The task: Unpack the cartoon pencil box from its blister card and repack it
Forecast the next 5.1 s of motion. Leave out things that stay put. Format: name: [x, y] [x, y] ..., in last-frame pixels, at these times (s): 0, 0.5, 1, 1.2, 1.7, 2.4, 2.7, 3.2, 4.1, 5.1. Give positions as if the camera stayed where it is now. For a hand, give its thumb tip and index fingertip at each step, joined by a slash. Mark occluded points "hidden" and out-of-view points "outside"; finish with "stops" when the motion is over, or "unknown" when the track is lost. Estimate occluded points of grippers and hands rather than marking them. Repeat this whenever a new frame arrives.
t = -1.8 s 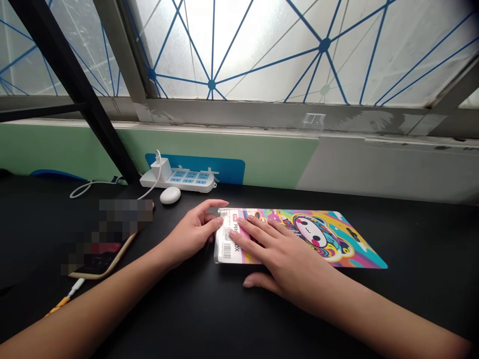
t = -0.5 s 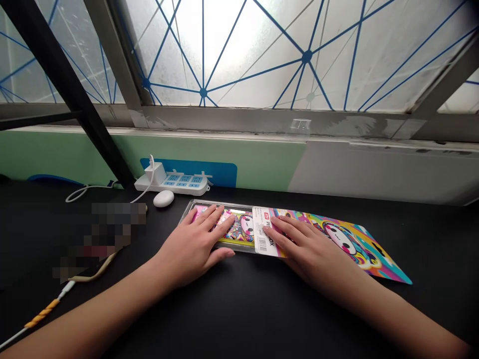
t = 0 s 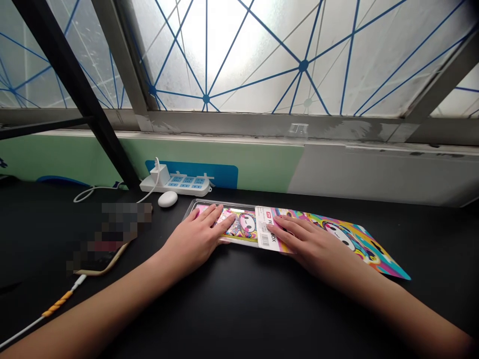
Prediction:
colorful cartoon backing card: [326, 238] [330, 232] [362, 223] [306, 302] [247, 267] [248, 262] stops
clear plastic blister tray: [243, 225] [244, 222] [234, 217] [239, 220] [242, 218] stops
cartoon pencil box: [236, 223] [237, 220] [230, 216] [234, 218] [237, 217] [240, 218] [244, 218] [240, 216] [243, 273] [261, 280]
left hand: [222, 235]/[232, 216] [216, 232]/[227, 214] [217, 232]/[222, 211] [223, 235]/[224, 209] [220, 231]/[226, 216] [214, 222]/[220, 205] [215, 221]/[218, 203] [210, 218]/[212, 191] [195, 302]/[204, 257] [191, 299]/[195, 225]
right hand: [288, 242]/[269, 228] [308, 234]/[277, 223] [344, 236]/[312, 208] [274, 321]/[234, 290] [198, 292]/[192, 263] [246, 228]/[247, 225] [261, 231]/[262, 211] [264, 228]/[267, 208] [294, 297]/[276, 284] [316, 249]/[306, 254]

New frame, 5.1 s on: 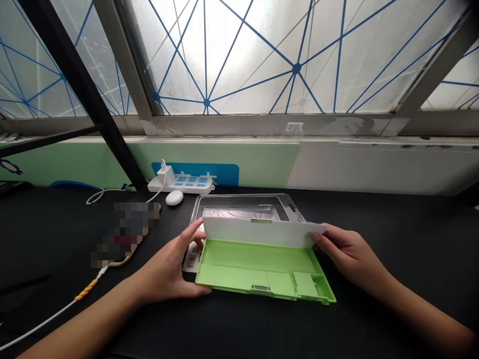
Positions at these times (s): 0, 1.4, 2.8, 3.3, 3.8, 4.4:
cartoon pencil box: [263, 264] [264, 255] [261, 254] [259, 256] [264, 258] [260, 244]
left hand: [202, 284]/[202, 219] [213, 254]/[212, 257] [210, 275]/[220, 242] [210, 274]/[217, 231] [198, 251]/[212, 231] [206, 264]/[207, 223]
right hand: [311, 235]/[304, 241] [300, 245]/[289, 236] [263, 234]/[257, 235] unknown

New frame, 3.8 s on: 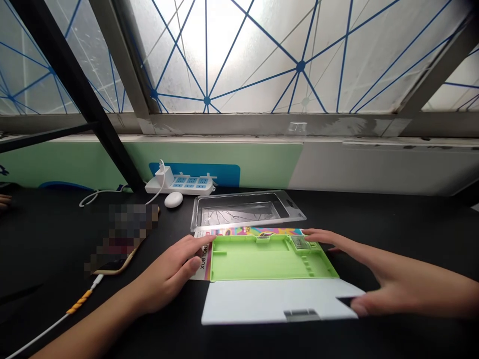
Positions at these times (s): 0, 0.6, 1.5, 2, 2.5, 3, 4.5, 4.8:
colorful cartoon backing card: [256, 253] [256, 253] [256, 253] [258, 261] [270, 288] [314, 243] [353, 235] [344, 241]
clear plastic blister tray: [247, 210] [247, 210] [247, 210] [250, 213] [249, 211] [248, 222] [252, 225] [253, 227]
cartoon pencil box: [271, 264] [266, 249] [245, 210] [245, 211] [244, 209] [244, 222] [246, 224] [246, 226]
left hand: [201, 258]/[215, 236] [210, 271]/[210, 228] [219, 224]/[213, 201] [222, 227]/[221, 205] [217, 220]/[227, 207] [210, 231]/[223, 217] [222, 241]/[230, 219] [227, 242]/[233, 220]
right hand: [342, 283]/[314, 232] [317, 265]/[301, 219] [277, 218]/[272, 211] [257, 323]/[235, 254] [251, 257]/[261, 252] [290, 219]/[307, 228] [314, 205]/[336, 220] [305, 206]/[327, 223]

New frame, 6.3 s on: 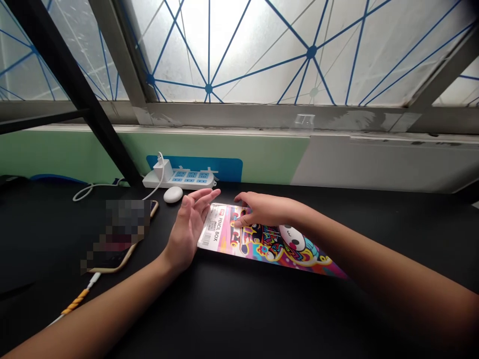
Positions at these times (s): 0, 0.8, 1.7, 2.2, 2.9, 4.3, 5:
colorful cartoon backing card: [273, 239] [276, 238] [279, 234] [260, 237] [267, 243] [260, 215] [271, 220]
clear plastic blister tray: [268, 239] hidden hidden [258, 223] [263, 229] [260, 225] [266, 224]
left hand: [186, 191]/[212, 190] [193, 195]/[207, 189] [210, 195]/[210, 194] [198, 191]/[209, 208] [227, 242]/[228, 206] unknown
right hand: [233, 226]/[234, 200] [322, 195]/[304, 199] [311, 220]/[316, 214] [307, 243]/[309, 246] [298, 246]/[290, 226] [309, 239]/[306, 221] [301, 244]/[288, 222]

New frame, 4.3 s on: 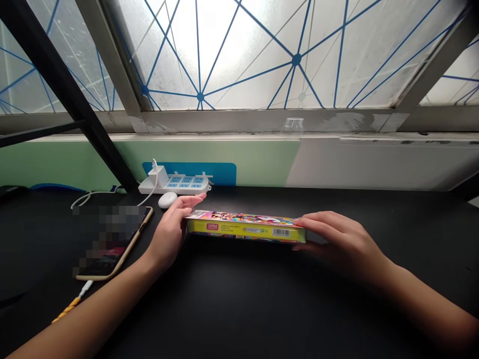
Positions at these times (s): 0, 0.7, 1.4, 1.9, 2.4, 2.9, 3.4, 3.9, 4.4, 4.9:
colorful cartoon backing card: [251, 218] [261, 224] [271, 225] [269, 226] [315, 228] [301, 226] [299, 225] [332, 230] stops
clear plastic blister tray: [251, 228] [257, 228] [263, 227] [258, 226] [262, 225] [248, 222] [246, 222] [249, 224] [243, 223] [243, 222]
cartoon pencil box: [247, 228] hidden hidden hidden [250, 223] [238, 220] [238, 220] [242, 223] [237, 221] [237, 220]
right hand: [299, 242]/[294, 223] [293, 247]/[279, 225] [231, 254]/[226, 224] [218, 250]/[216, 218] [267, 246]/[256, 216] [271, 241]/[261, 216] [264, 244]/[242, 230] [296, 253]/[275, 230] [288, 238]/[266, 222] [302, 233]/[275, 220]

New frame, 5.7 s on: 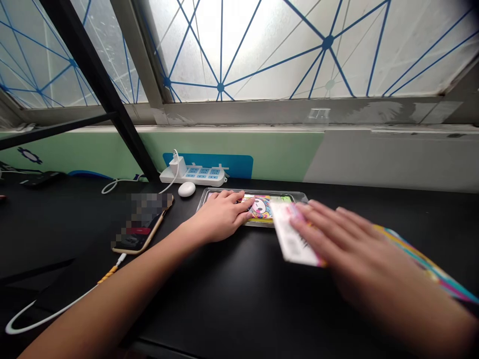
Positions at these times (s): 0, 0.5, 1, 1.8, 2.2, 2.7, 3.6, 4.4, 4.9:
colorful cartoon backing card: [367, 244] [274, 257] [268, 241] stops
clear plastic blister tray: [258, 208] [272, 210] [270, 205] [269, 201] [270, 201] [270, 202] [265, 202] stops
cartoon pencil box: [251, 207] [264, 208] [263, 204] [263, 201] [264, 201] [265, 202] [264, 201] [260, 199] [275, 246]
left hand: [251, 212]/[255, 200] [263, 227]/[265, 202] [262, 220]/[261, 198] [237, 204]/[238, 192] [234, 202]/[238, 193] [240, 204]/[242, 193] [248, 208]/[250, 194] [236, 208]/[236, 193] [229, 260]/[238, 236]
right hand: [328, 253]/[291, 224] [217, 294]/[213, 250] [220, 267]/[217, 245] [228, 252]/[229, 249] [231, 253]/[224, 247] [233, 254]/[225, 246] [281, 211]/[279, 193] [292, 207]/[289, 193] [315, 272]/[302, 242]

